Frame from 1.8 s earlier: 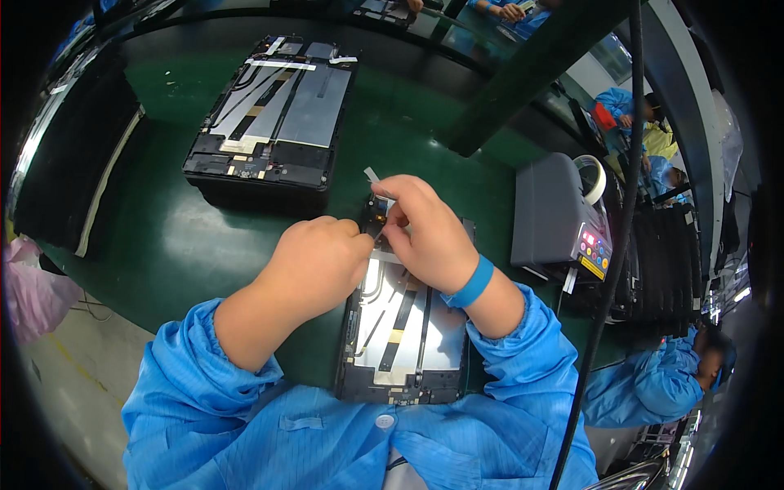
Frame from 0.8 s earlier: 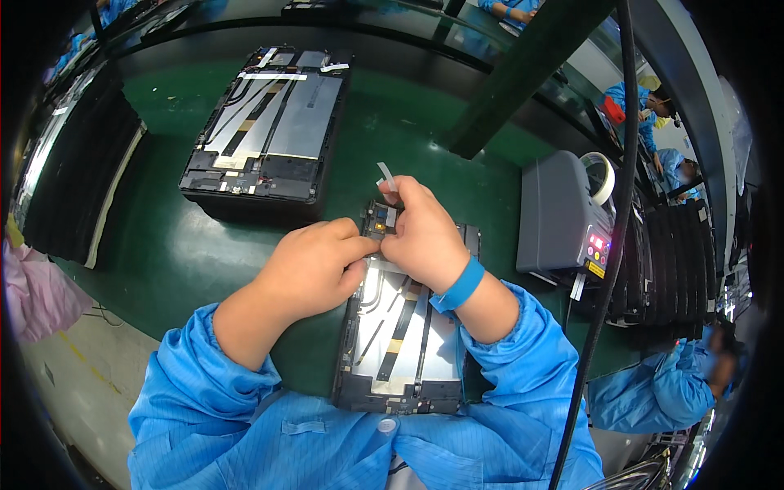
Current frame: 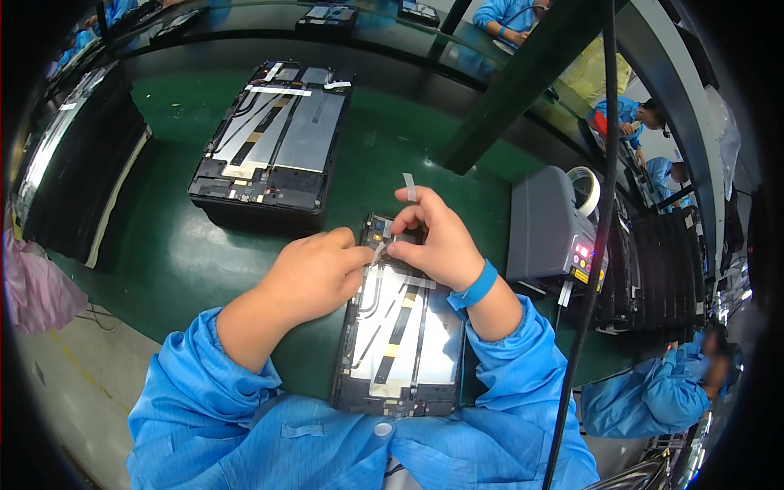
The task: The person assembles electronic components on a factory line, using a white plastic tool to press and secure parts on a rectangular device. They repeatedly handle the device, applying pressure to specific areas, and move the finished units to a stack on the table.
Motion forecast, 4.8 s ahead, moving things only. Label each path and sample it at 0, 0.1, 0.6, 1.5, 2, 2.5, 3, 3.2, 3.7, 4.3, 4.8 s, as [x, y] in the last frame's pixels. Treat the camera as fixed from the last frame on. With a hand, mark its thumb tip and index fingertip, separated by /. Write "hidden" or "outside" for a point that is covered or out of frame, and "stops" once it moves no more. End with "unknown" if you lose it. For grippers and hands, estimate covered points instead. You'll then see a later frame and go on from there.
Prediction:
white tape strip: [379, 252] [379, 251] [385, 253] [383, 247] [382, 243] [380, 248] hidden hidden hidden [399, 260] [399, 260]
white tape strip: [409, 187] [407, 190] [394, 183] [380, 213] [400, 213] [386, 225] [373, 237] [368, 241] [453, 263] [471, 303] [482, 327]
left hand: [356, 274]/[368, 261] [357, 274]/[368, 261] [356, 272]/[372, 259] [356, 273]/[373, 259] [356, 274]/[373, 257] [355, 273]/[371, 256] [350, 274]/[372, 259] [353, 277]/[373, 265] [350, 267]/[370, 248] [429, 409]/[425, 401] [384, 273]/[377, 240]
right hand: [391, 244]/[395, 196] [389, 248]/[391, 203] [398, 231]/[397, 202] [404, 246]/[383, 213] [395, 256]/[394, 220] [393, 255]/[390, 239] [407, 258]/[395, 229] [397, 264]/[388, 238] [448, 292]/[439, 284] [441, 402]/[443, 393] [460, 360]/[470, 337]

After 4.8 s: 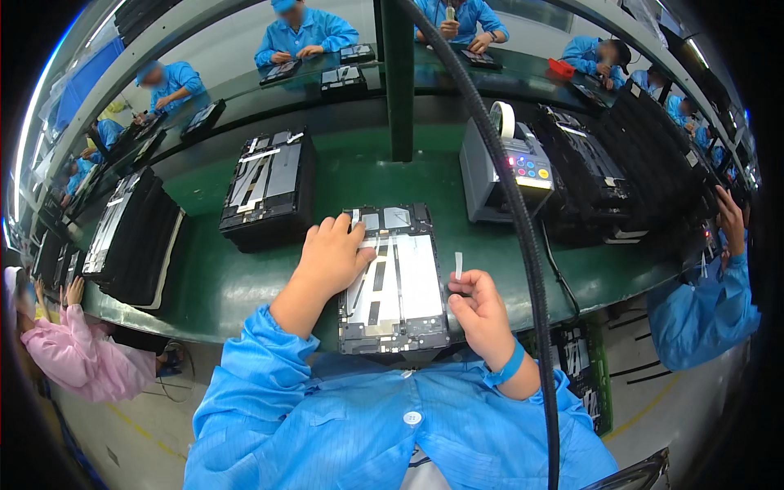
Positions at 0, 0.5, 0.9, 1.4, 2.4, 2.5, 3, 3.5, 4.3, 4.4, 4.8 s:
open tablet assembly: [392, 276] [391, 278] [376, 284] stops
white tape strip: [458, 265] [443, 279] [443, 264] [398, 186] [396, 188] [396, 188] [392, 186] [405, 221] [407, 231] stops
left hand: [369, 251]/[358, 230] [390, 265]/[386, 229] [402, 256]/[406, 227] [389, 259]/[394, 231] [391, 259]/[394, 228] [390, 261]/[394, 230] [384, 257]/[386, 225] [383, 257]/[391, 232] [394, 235]/[395, 232] stops
right hand: [448, 299]/[454, 279] [433, 338]/[444, 289] [435, 324]/[441, 276] [405, 227]/[402, 199] [406, 230]/[399, 202] [401, 230]/[397, 200] [394, 227]/[396, 201] [410, 219]/[414, 221] [411, 227]/[417, 227] [411, 227]/[417, 227] [415, 230]/[432, 224]

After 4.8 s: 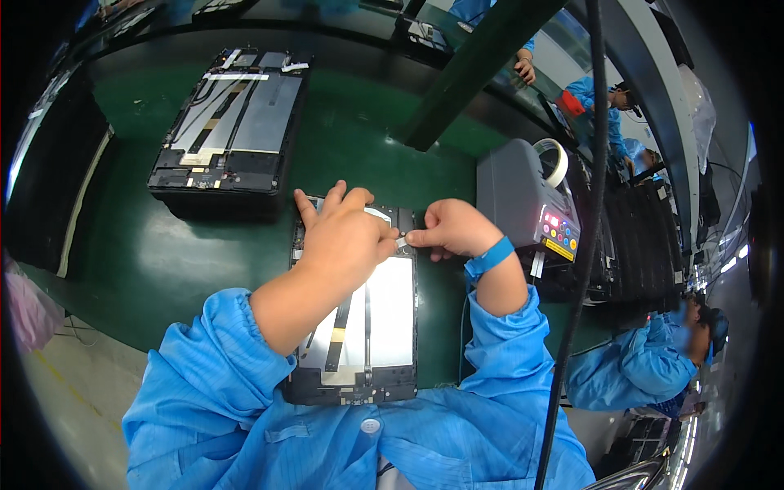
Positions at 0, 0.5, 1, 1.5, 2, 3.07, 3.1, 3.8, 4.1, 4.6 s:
open tablet assembly: [355, 300] [355, 300] [355, 300] [355, 300] [349, 306] [235, 104] stops
white tape strip: [322, 213] [322, 213] [322, 213] hidden hidden [224, 50] [228, 49] hidden hidden hidden
white tape strip: [402, 241] [401, 237] hidden hidden hidden [297, 58] [299, 59] hidden hidden hidden
left hand: [388, 244]/[386, 239] [343, 339]/[312, 251] [320, 399]/[279, 316] [301, 387]/[267, 310] [300, 387]/[270, 308] [190, 191]/[182, 121] [189, 191]/[181, 121] [358, 293]/[366, 283] [524, 343]/[535, 309] [559, 251]/[524, 227]
right hand: [408, 238]/[428, 238] [418, 279]/[430, 267] [400, 265]/[401, 229] [374, 262]/[383, 231] [378, 337]/[406, 292] [274, 130]/[312, 101] [274, 129]/[311, 102] [576, 314]/[577, 304] [588, 292]/[575, 287] [581, 288]/[569, 284]

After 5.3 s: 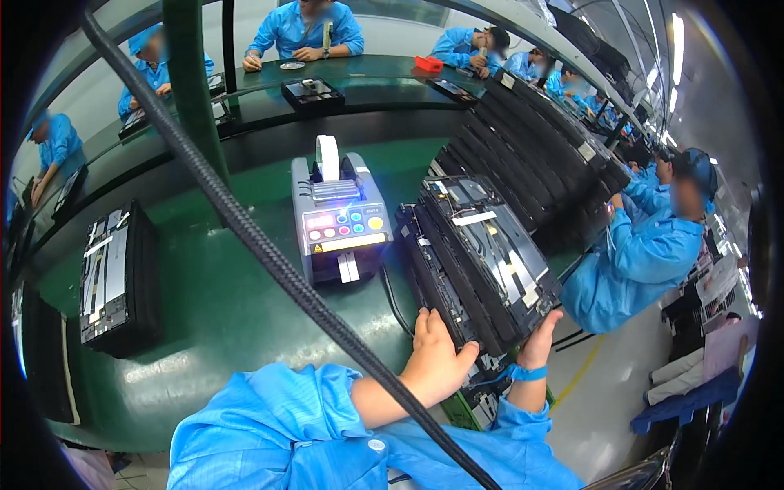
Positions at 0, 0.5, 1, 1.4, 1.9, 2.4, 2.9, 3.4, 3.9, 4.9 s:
open tablet assembly: [492, 247] [493, 256] [497, 258] [548, 214] [203, 349] [224, 347] [216, 352] [214, 367] stops
stack of open tablet assemblies: [462, 277] [466, 279] [470, 281] [494, 255] [224, 368] [228, 365] [219, 369] [225, 382] stops
white tape strip: hidden hidden hidden hidden hidden hidden [345, 265] [345, 265] [328, 291] [124, 286]
white tape strip: hidden hidden hidden hidden hidden hidden [354, 264] [354, 264] [333, 289] [131, 277]
left hand: [471, 343]/[431, 309] [466, 287]/[417, 264] [465, 284]/[417, 271] [460, 239]/[421, 207] [155, 372]/[191, 341] [140, 351]/[159, 326] [142, 351]/[160, 328] [138, 395]/[140, 345] [152, 424]/[143, 393] [148, 352]/[134, 331]
right hand: [559, 306]/[532, 288] [570, 298]/[543, 282] [561, 267]/[523, 264] [637, 258]/[591, 236] [333, 336]/[283, 339] [281, 330]/[280, 286] [247, 346]/[265, 289] [382, 295]/[374, 287] [327, 310]/[326, 317] [166, 322]/[148, 290]

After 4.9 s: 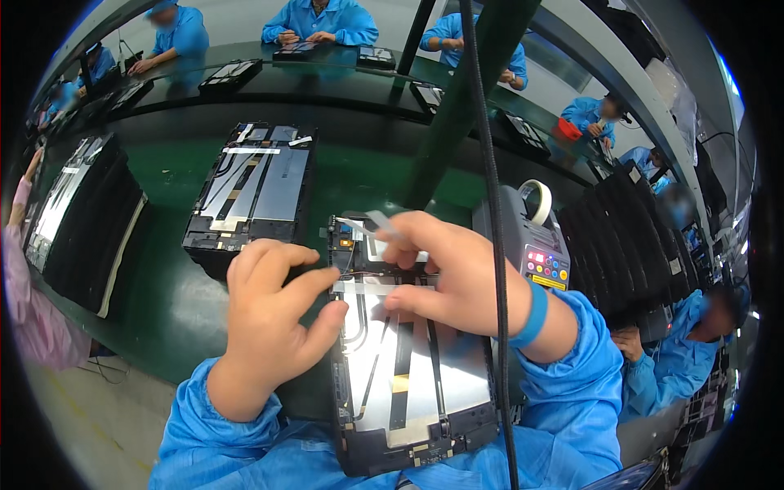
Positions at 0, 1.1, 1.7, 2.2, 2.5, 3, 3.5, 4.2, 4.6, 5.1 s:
white tape strip: [354, 225] [333, 257] [362, 257] [361, 247] [356, 249] [368, 250] [383, 252] hidden hidden hidden
white tape strip: [382, 223] hidden [366, 220] [360, 221] [369, 194] [368, 254] [402, 223] [437, 192] [440, 211] [423, 229]
left hand: [336, 307]/[322, 276] [350, 308]/[352, 266] [349, 305]/[352, 267] [347, 306]/[352, 264] [348, 306]/[355, 261] [352, 306]/[354, 265] [441, 360]/[431, 352] [421, 299]/[434, 262] [421, 292]/[427, 259] [419, 257]/[415, 248]
right hand: [396, 288]/[387, 245] [358, 261]/[355, 246] [370, 243]/[377, 249] [367, 242]/[382, 242] [378, 245]/[367, 216] [402, 290]/[364, 254] [457, 348]/[456, 318] [434, 241]/[442, 206] [453, 240]/[454, 224] [435, 253]/[439, 251]

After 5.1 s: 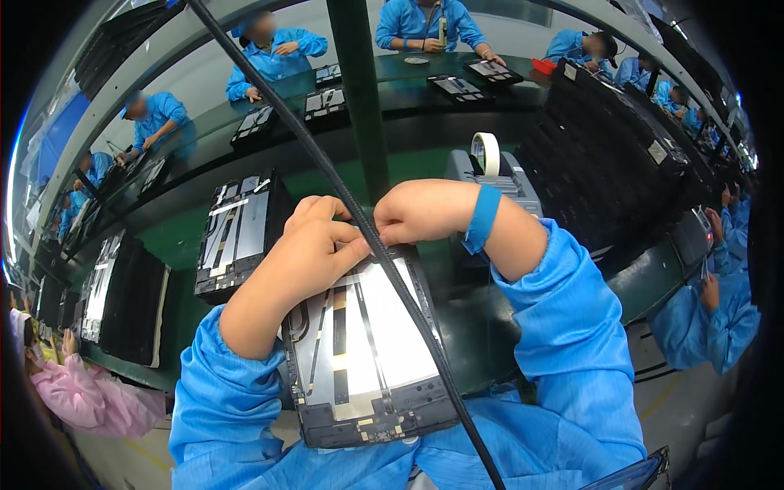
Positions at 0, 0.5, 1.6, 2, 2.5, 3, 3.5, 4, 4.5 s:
open tablet assembly: [365, 337] [365, 337] [234, 219] [228, 223] stops
white tape strip: [369, 222] [362, 242] [257, 172] stops
pair of white tape strips: hidden hidden hidden hidden [507, 250] [505, 253] [399, 252] [279, 249] [296, 241]
left hand: [364, 248]/[365, 241] [345, 251]/[349, 229] [172, 237]/[202, 218] [190, 261]/[181, 236] [323, 363]/[323, 344] [334, 384]/[335, 372] [345, 382]/[333, 377] [310, 313]/[300, 289] [315, 316]/[311, 293]
right hand: [387, 240]/[397, 236] [378, 241]/[401, 218] [250, 223]/[277, 203] [292, 207]/[308, 184] [519, 242]/[511, 258] [497, 263]/[490, 273] [382, 368]/[373, 350] [327, 285]/[303, 257] [325, 268]/[309, 244]

